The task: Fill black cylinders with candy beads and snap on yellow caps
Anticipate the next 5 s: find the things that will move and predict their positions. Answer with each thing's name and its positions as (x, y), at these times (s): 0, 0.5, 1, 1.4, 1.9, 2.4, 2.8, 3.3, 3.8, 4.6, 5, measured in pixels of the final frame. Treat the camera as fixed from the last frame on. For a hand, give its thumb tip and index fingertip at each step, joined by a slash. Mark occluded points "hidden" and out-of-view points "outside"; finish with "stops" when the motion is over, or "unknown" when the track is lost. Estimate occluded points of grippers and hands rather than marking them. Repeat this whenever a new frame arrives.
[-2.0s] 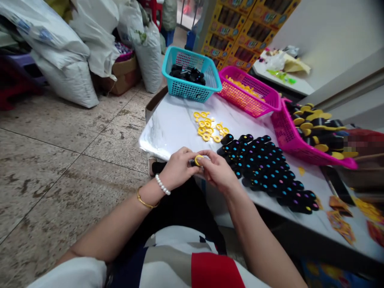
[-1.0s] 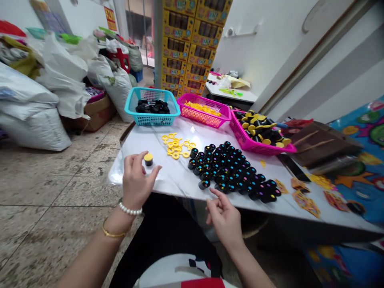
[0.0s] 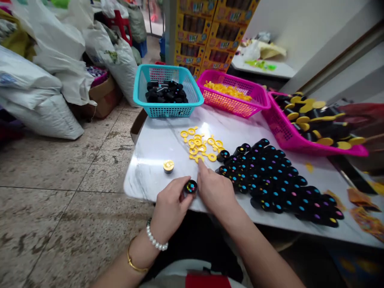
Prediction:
black cylinder: (190, 188) (195, 191) (193, 195) (193, 196) (194, 201) (192, 198) (169, 191) (158, 161) stops
yellow hinged cap: (197, 158) (204, 189) (203, 207) (198, 198) (196, 200) (195, 199) (171, 188) (159, 156) stops
black cylinder: hidden hidden hidden hidden hidden hidden hidden hidden (221, 174) (220, 174) (193, 186)
yellow hinged cap: hidden hidden hidden hidden hidden hidden hidden hidden (196, 166) (209, 201) (202, 189)
left hand: (190, 193)/(192, 178) (200, 201)/(198, 185) (198, 204)/(201, 195) (199, 204)/(198, 199) (202, 206)/(199, 196) (201, 204)/(197, 199) (173, 192)/(170, 184) (167, 164)/(158, 163) (163, 166)/(154, 154) (221, 182)/(221, 169) (197, 192)/(195, 185)
right hand: (202, 177)/(200, 162) (207, 193)/(205, 186) (202, 199)/(208, 199) (193, 189)/(201, 188) (198, 188)/(203, 189) (195, 192)/(198, 194) (177, 192)/(181, 173) (183, 161)/(189, 150) (185, 179)/(187, 174) (209, 205)/(210, 196) (204, 195)/(203, 185)

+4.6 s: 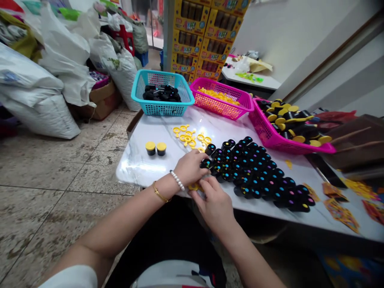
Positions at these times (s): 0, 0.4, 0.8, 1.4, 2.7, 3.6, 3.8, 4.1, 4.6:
black cylinder: (206, 164) (180, 173) (177, 174) (181, 175) (168, 171) (163, 164) stops
yellow hinged cap: (194, 187) (187, 173) (183, 172) (182, 172) (169, 167) (163, 159) stops
black cylinder: hidden (209, 150) (209, 150) (209, 150) (209, 150) (210, 148) (212, 148) (197, 164) (188, 181)
yellow hinged cap: hidden hidden hidden hidden hidden (197, 184) (200, 184) (209, 190) (193, 182)
left hand: (206, 170)/(207, 160) (183, 178)/(182, 172) (181, 178)/(182, 177) (185, 175)/(186, 164) (173, 173)/(172, 166) (212, 156)/(212, 143) (213, 153)/(215, 144) (200, 169)/(201, 161) (193, 186)/(192, 183)
right hand: (194, 190)/(196, 183) (188, 178)/(188, 169) (183, 176)/(182, 168) (184, 177)/(183, 168) (178, 161)/(182, 161) (203, 189)/(195, 182) (206, 189)/(199, 182) (207, 193)/(207, 193) (192, 173)/(198, 176)

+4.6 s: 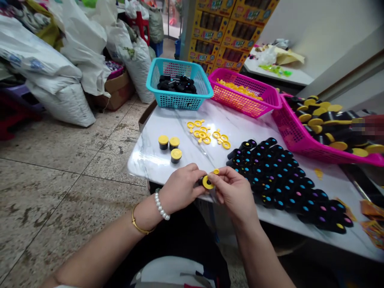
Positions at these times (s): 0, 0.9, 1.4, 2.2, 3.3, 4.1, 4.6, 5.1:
black cylinder: (201, 181) (199, 183) (199, 184) (201, 187) (196, 181) (188, 161) stops
yellow hinged cap: (208, 182) (206, 183) (206, 183) (205, 185) (200, 178) (189, 156) stops
black cylinder: hidden hidden hidden hidden hidden (229, 171) (220, 172) (195, 183)
yellow hinged cap: hidden hidden hidden hidden hidden hidden (222, 140) (206, 183)
yellow hinged cap: hidden hidden hidden hidden hidden hidden (217, 138) (199, 163)
left hand: (206, 186)/(205, 182) (210, 192)/(208, 188) (208, 191)/(204, 189) (207, 191)/(205, 177) (201, 184)/(197, 173) (234, 180)/(230, 164) (224, 180)/(220, 171) (198, 190)/(193, 179)
right hand: (208, 173)/(213, 177) (205, 175)/(210, 177) (206, 173)/(211, 177) (204, 175)/(208, 176) (199, 176)/(203, 176) (246, 147)/(242, 149) (225, 136)/(224, 132) (216, 187)/(209, 183)

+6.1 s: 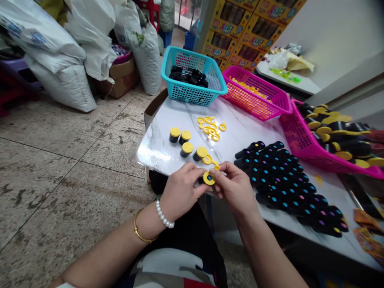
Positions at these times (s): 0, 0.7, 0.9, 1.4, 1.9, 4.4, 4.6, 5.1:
black cylinder: (202, 179) (205, 181) (205, 181) (202, 182) (196, 168) (198, 162) stops
yellow hinged cap: (209, 178) (211, 177) (210, 178) (206, 180) (198, 163) (201, 157) stops
yellow hinged cap: (208, 160) (208, 160) (208, 160) (208, 160) (208, 160) (257, 218) (225, 186) (223, 185)
left hand: (206, 183)/(209, 175) (215, 188)/(214, 171) (215, 186)/(212, 170) (208, 185)/(209, 179) (199, 167)/(193, 153) (222, 189)/(228, 178) (221, 189)/(227, 180) (219, 190)/(223, 184)
right hand: (212, 169)/(217, 174) (212, 171)/(218, 177) (218, 167)/(216, 176) (206, 175)/(212, 177) (212, 186)/(213, 172) (269, 228)/(259, 211) (234, 186)/(228, 180) (232, 180)/(224, 179)

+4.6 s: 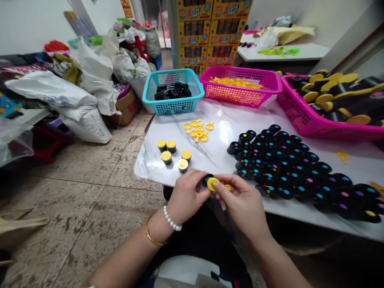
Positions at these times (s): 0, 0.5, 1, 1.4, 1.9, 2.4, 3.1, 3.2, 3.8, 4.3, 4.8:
black cylinder: (206, 181) (206, 185) (206, 182) (206, 184) (205, 186) (194, 163) stops
yellow hinged cap: (214, 184) (213, 184) (212, 181) (211, 181) (210, 183) (195, 157) stops
black cylinder: hidden hidden hidden hidden hidden (233, 149) (234, 148) (232, 148) (207, 183) (203, 185) (201, 186)
yellow hinged cap: hidden (208, 126) (208, 126) (208, 126) (208, 126) (208, 126) (209, 127) (210, 127) (213, 131) (204, 189) (207, 182)
left hand: (209, 188)/(213, 177) (207, 188)/(211, 183) (209, 178)/(210, 181) (214, 192)/(212, 177) (211, 192)/(211, 188) (193, 176)/(191, 171) (233, 157)/(237, 142) (233, 157)/(236, 142) (206, 190)/(207, 182) (205, 192)/(205, 181) (205, 191)/(204, 184)
right hand: (214, 182)/(213, 178) (210, 177)/(209, 177) (209, 178)/(213, 177) (212, 179)/(219, 178) (209, 177)/(211, 176) (199, 151)/(201, 156) (207, 125)/(209, 124) (208, 127)/(211, 125) (220, 132)/(211, 128) (208, 192)/(204, 188) (209, 180)/(214, 180)

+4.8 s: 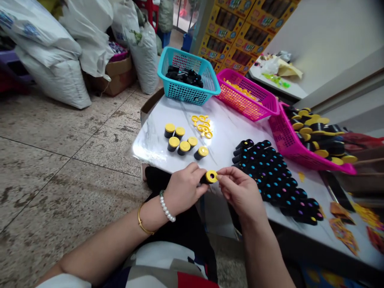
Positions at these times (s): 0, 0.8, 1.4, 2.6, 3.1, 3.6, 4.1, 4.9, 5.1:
black cylinder: (205, 178) (204, 178) (206, 180) (203, 180) (207, 182) (208, 181) (205, 178) (194, 154) (194, 154)
yellow hinged cap: (212, 176) (211, 177) (211, 178) (209, 179) (212, 179) (213, 178) (210, 176) (196, 149) (196, 149)
left hand: (206, 184)/(206, 178) (206, 183)/(207, 179) (214, 186)/(212, 168) (213, 187)/(207, 179) (214, 176)/(215, 174) (211, 185)/(215, 175) (210, 183)/(213, 179) (188, 163)/(184, 165) (187, 164)/(184, 165)
right hand: (216, 174)/(218, 176) (212, 173)/(214, 174) (213, 175)/(216, 176) (214, 175)/(218, 177) (214, 175)/(219, 176) (219, 179)/(218, 173) (210, 174)/(204, 163) (215, 140)/(212, 135) (213, 145)/(210, 141)

